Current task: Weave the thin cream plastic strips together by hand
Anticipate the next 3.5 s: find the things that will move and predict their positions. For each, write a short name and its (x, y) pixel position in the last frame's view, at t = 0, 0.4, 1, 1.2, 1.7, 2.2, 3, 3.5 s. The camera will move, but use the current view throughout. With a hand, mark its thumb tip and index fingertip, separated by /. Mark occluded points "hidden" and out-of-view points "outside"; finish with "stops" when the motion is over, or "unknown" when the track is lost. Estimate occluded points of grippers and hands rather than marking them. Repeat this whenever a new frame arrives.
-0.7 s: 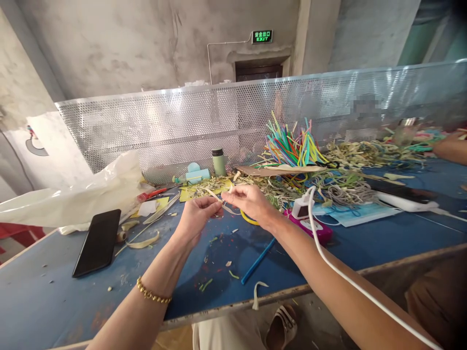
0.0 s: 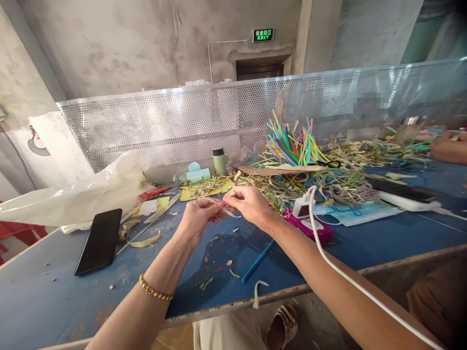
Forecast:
right hand: (223, 199)/(225, 204) (225, 199)/(227, 206) (221, 205)/(228, 212) (224, 207)/(227, 213) (226, 206)/(230, 213) (228, 204)/(230, 209) (225, 199)/(226, 205) (225, 198)/(228, 204)

